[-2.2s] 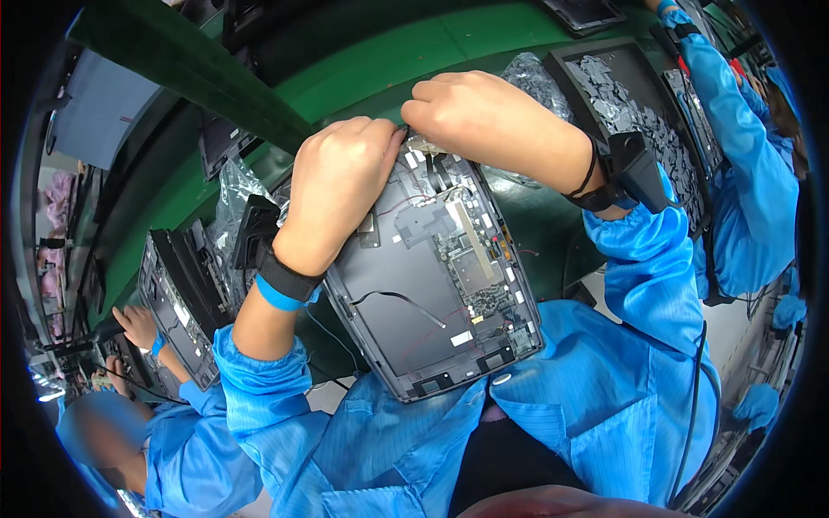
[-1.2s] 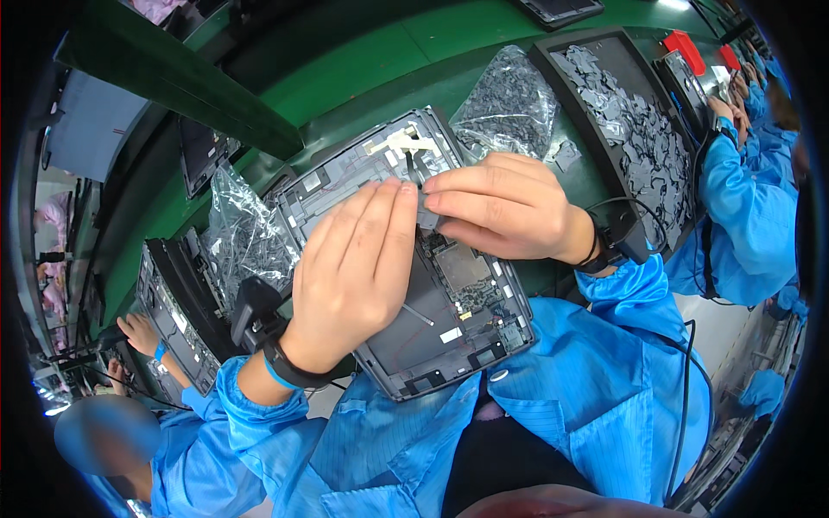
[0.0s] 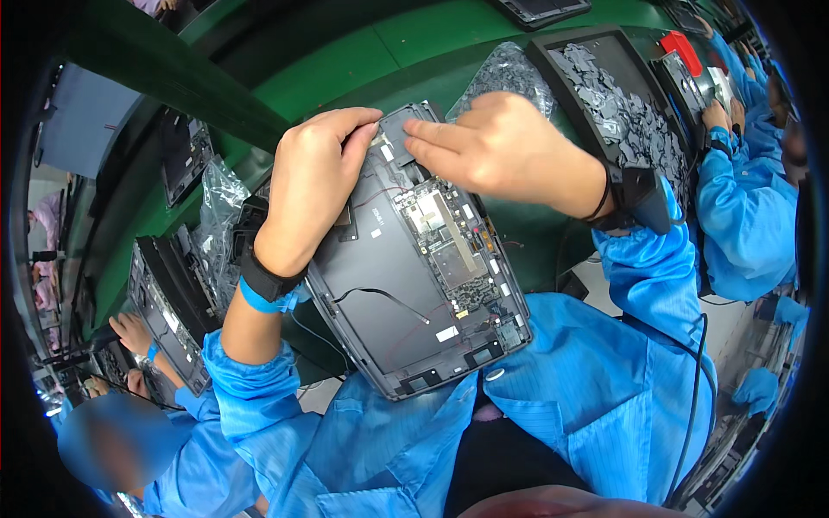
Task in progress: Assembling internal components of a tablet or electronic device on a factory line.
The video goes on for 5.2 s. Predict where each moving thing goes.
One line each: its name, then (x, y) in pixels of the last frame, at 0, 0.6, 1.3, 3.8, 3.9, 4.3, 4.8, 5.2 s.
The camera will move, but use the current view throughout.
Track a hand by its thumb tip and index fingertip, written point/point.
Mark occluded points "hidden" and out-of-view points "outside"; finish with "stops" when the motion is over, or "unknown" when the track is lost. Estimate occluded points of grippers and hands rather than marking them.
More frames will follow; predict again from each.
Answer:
open tablet chassis: (408, 253) (410, 254) (291, 64) stops
open tablet chassis: (541, 9) (541, 9) (541, 9) (453, 46) (453, 62) (400, 225) (410, 266) (410, 266)
small gray cover plate: hidden hidden hidden hidden hidden hidden (369, 148) (402, 162)
left hand: (370, 127)/(370, 111) (374, 126)/(374, 110) (321, 305)/(290, 263) (342, 49)/(380, 60) (336, 56)/(377, 61) (283, 241)/(290, 218) (298, 274)/(280, 244) (406, 181)/(407, 138)
right hand: (449, 159)/(448, 145) (448, 163)/(448, 148) (489, 243)/(479, 182) (582, 70)/(564, 35) (570, 101)/(559, 54) (504, 134)/(499, 126) (463, 150)/(464, 143) (486, 122)/(482, 111)

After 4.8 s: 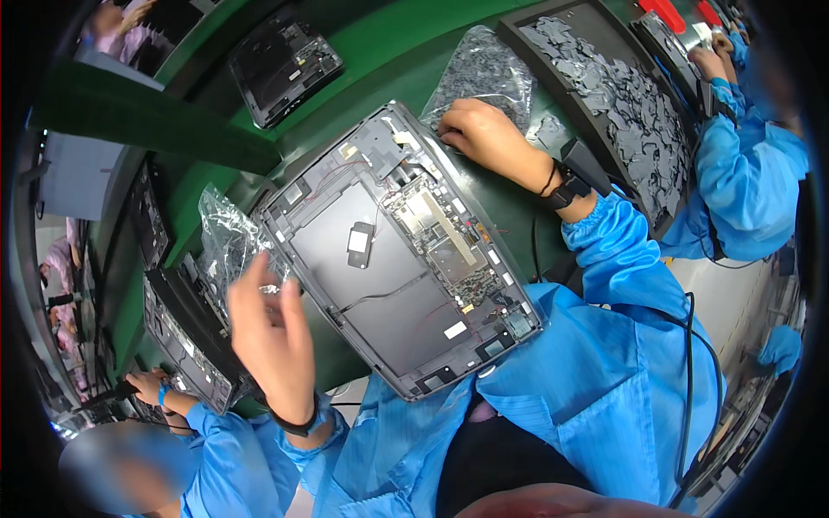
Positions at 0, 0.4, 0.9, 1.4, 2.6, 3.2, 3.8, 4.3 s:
open tablet chassis: (399, 253) (399, 253) (399, 253) (399, 253) (399, 253) (399, 253) (399, 253) (427, 252)
small gray cover plate: (376, 145) (405, 156) (459, 178) (440, 188) stops
thin dark button strip: hidden hidden hidden hidden (300, 221) (295, 218) (362, 155) (384, 127)
tiny black component: hidden (475, 112) (410, 123) (418, 108) hidden hidden hidden hidden
left hand: (314, 269)/(296, 244) (404, 174)/(399, 134) (437, 230)/(442, 196) (369, 203)/(361, 196) (305, 226)/(300, 229) (299, 227)/(268, 206) (357, 170)/(349, 128) (372, 137)/(369, 128)
right hand: (466, 136)/(466, 129) (478, 108)/(473, 98) (416, 115)/(423, 105) (424, 114)/(416, 97) (470, 91)/(456, 82) (382, 181)/(361, 167) (392, 150)/(388, 138) (403, 117)/(408, 111)

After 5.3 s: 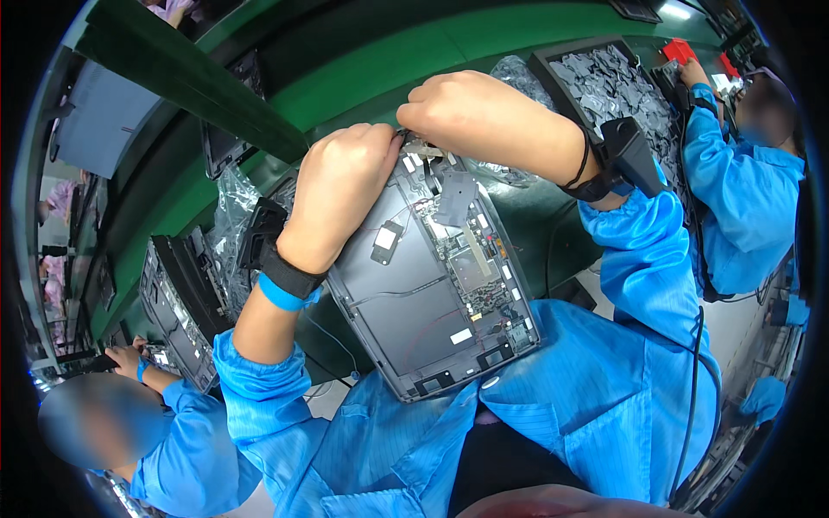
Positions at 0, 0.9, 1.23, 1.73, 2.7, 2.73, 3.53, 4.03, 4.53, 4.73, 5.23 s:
open tablet chassis: (421, 265) (420, 265) (426, 260) (425, 261) (422, 258) (422, 262) (407, 251) (394, 57) (357, 34) stops
open tablet chassis: (635, 8) (635, 8) (635, 8) (635, 8) (635, 8) (635, 8) (635, 8) (635, 8) (635, 8) (500, 14) (510, 14)
small gray cover plate: (455, 197) (455, 197) (449, 203) (426, 141) (422, 142) (424, 146) (418, 140) hidden hidden hidden hidden
left hand: (391, 146)/(387, 139) (390, 144)/(384, 138) (389, 144)/(388, 130) (388, 140)/(386, 129) (394, 143)/(383, 144) (396, 144)/(383, 146) (339, 324)/(324, 284) (288, 240)/(274, 190) (297, 253)/(281, 221) (284, 267)/(268, 239) (306, 222)/(296, 176)
right hand: (426, 135)/(425, 124) (433, 129)/(426, 111) (469, 236)/(461, 191) (454, 171)/(433, 150) (466, 184)/(440, 158) (469, 187)/(440, 160) (493, 265)/(479, 211) (449, 23)/(428, 20) outside outside (559, 6)/(556, 9)

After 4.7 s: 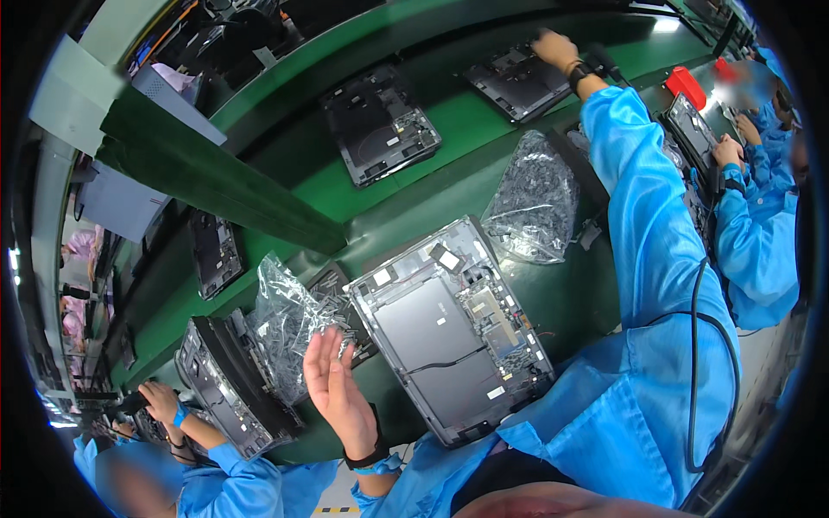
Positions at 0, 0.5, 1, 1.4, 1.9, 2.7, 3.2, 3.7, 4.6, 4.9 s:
open tablet chassis: (521, 80) (528, 81) (557, 241) (468, 339) (458, 345) stops
thin dark button strip: hidden hidden hidden hidden hidden hidden hidden hidden (336, 329) (377, 318)
left hand: (334, 361)/(316, 332) (360, 341)/(344, 293) (371, 166)/(405, 144) (324, 306)/(350, 287) (349, 323)/(328, 304) (356, 337)/(353, 328) (356, 338)/(354, 330) (354, 339)/(350, 336) (310, 332)/(325, 314) (352, 320)/(369, 296)
right hand: (533, 42)/(542, 42) (575, 57)/(572, 60) (621, 226)/(604, 163) (551, 237)/(548, 231) (541, 244)/(543, 239) (474, 231)/(474, 219) (479, 233)/(473, 207) (480, 235)/(482, 227) (422, 337)/(423, 330) (400, 327)/(402, 313)

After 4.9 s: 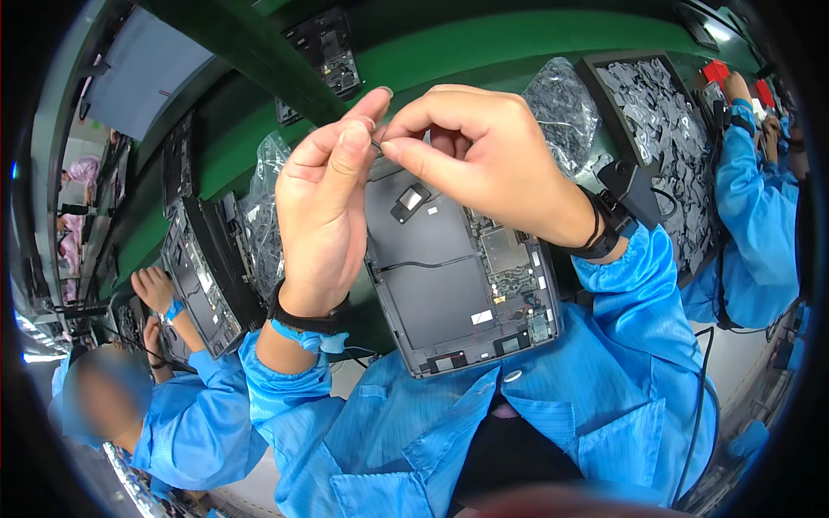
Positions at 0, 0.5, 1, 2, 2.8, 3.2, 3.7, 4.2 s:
small gray cover plate: (449, 157) (449, 157) (449, 157) (449, 157) (449, 157) (466, 153) (476, 129) (476, 134)
thin dark button strip: (377, 140) (423, 127) (452, 119) (457, 113) hidden hidden hidden hidden
left hand: (351, 133)/(372, 119) (418, 112)/(421, 102) (443, 119)/(436, 114) (441, 119)/(438, 109) (438, 121)/(441, 102) (419, 170)/(449, 136) (439, 130)/(437, 114) (444, 124)/(432, 123)
right hand: (399, 152)/(402, 143) (478, 96)/(483, 86) (472, 116)/(475, 107) (472, 115)/(481, 105) (476, 108)/(475, 98) (512, 133)/(507, 117) (501, 156)/(491, 137) (506, 176)/(491, 148)

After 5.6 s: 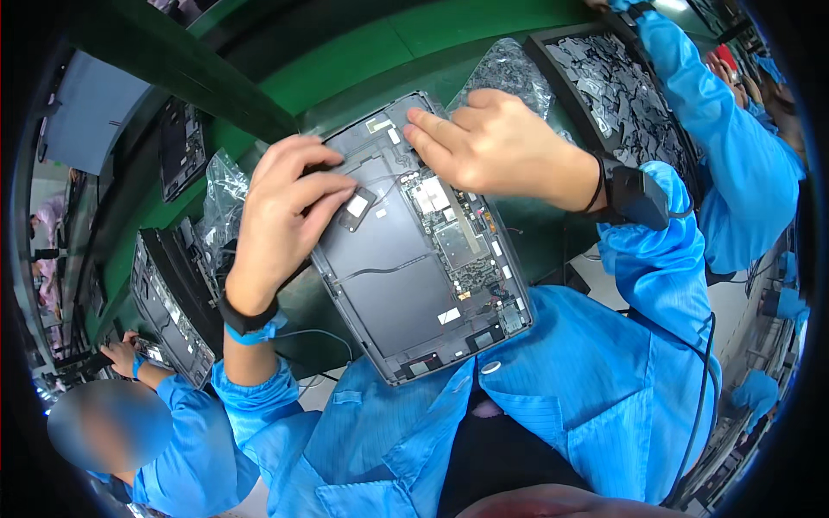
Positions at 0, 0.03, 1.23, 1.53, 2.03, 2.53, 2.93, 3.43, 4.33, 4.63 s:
left hand: (341, 188)/(346, 176) (336, 193)/(341, 181) (375, 121)/(386, 101) (376, 120)/(391, 102) (373, 117)/(389, 99) (379, 120)/(384, 109) (376, 114)/(383, 102) (304, 230)/(271, 186) (349, 278)/(327, 240) (355, 284)/(335, 245)
right hand: (445, 152)/(430, 132) (447, 151)/(428, 131) (448, 151)/(428, 129) (453, 154)/(458, 153) (449, 141)/(421, 122) (444, 148)/(436, 137) (448, 158)/(453, 153) (513, 197)/(503, 139) (410, 117)/(396, 83) (492, 197)/(470, 159)

